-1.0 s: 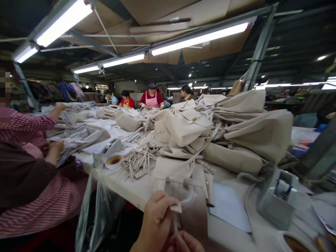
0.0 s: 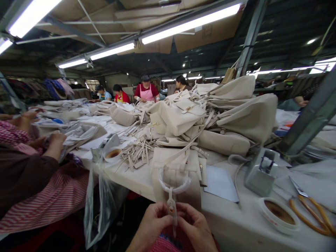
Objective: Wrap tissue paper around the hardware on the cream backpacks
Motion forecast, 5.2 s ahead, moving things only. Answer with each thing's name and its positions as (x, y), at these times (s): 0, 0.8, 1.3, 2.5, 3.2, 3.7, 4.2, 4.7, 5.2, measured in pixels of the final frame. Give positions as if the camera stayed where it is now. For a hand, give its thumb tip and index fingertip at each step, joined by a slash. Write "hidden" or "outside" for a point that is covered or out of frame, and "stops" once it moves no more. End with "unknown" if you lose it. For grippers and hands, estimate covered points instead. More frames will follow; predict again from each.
cream backpack with wrapped handle and strap tag: (176, 178) (178, 177) (176, 178) (175, 176) (175, 170) (175, 173) stops
white tissue paper sheet: (220, 183) (220, 183) (220, 183) (220, 183) (220, 183) (220, 183) (220, 183) (215, 179) (218, 180)
left hand: (175, 221)/(171, 218) (182, 216)/(178, 213) (177, 222)/(167, 212) (182, 205)/(178, 214) (179, 173)/(174, 183) (175, 182)/(175, 187) (173, 189)/(174, 191) (173, 189)/(174, 192) (175, 192)/(173, 190)

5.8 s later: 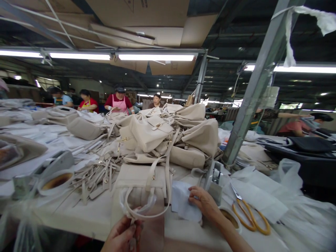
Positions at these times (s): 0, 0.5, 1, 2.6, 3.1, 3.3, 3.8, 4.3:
white tissue paper sheet: (185, 201) (184, 200) (186, 198) (210, 203) (188, 229) (175, 245) outside outside
right hand: (192, 198)/(190, 202) (190, 198)/(188, 201) (192, 199)/(191, 204) (217, 194)/(219, 202) unknown

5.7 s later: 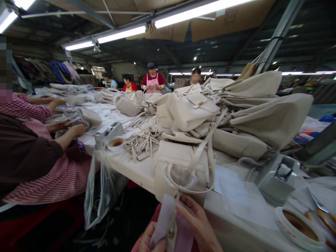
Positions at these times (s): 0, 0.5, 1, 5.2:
right hand: (175, 204)/(174, 200) (176, 198)/(175, 193) (175, 200)/(173, 191) (173, 206)/(173, 208)

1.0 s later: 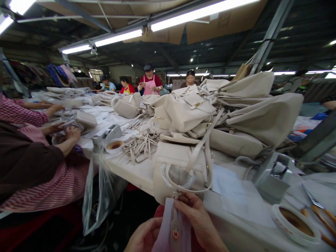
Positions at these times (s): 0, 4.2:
left hand: (160, 217)/(169, 220) (172, 211)/(172, 216)
right hand: (174, 201)/(172, 192) (172, 207)/(172, 210)

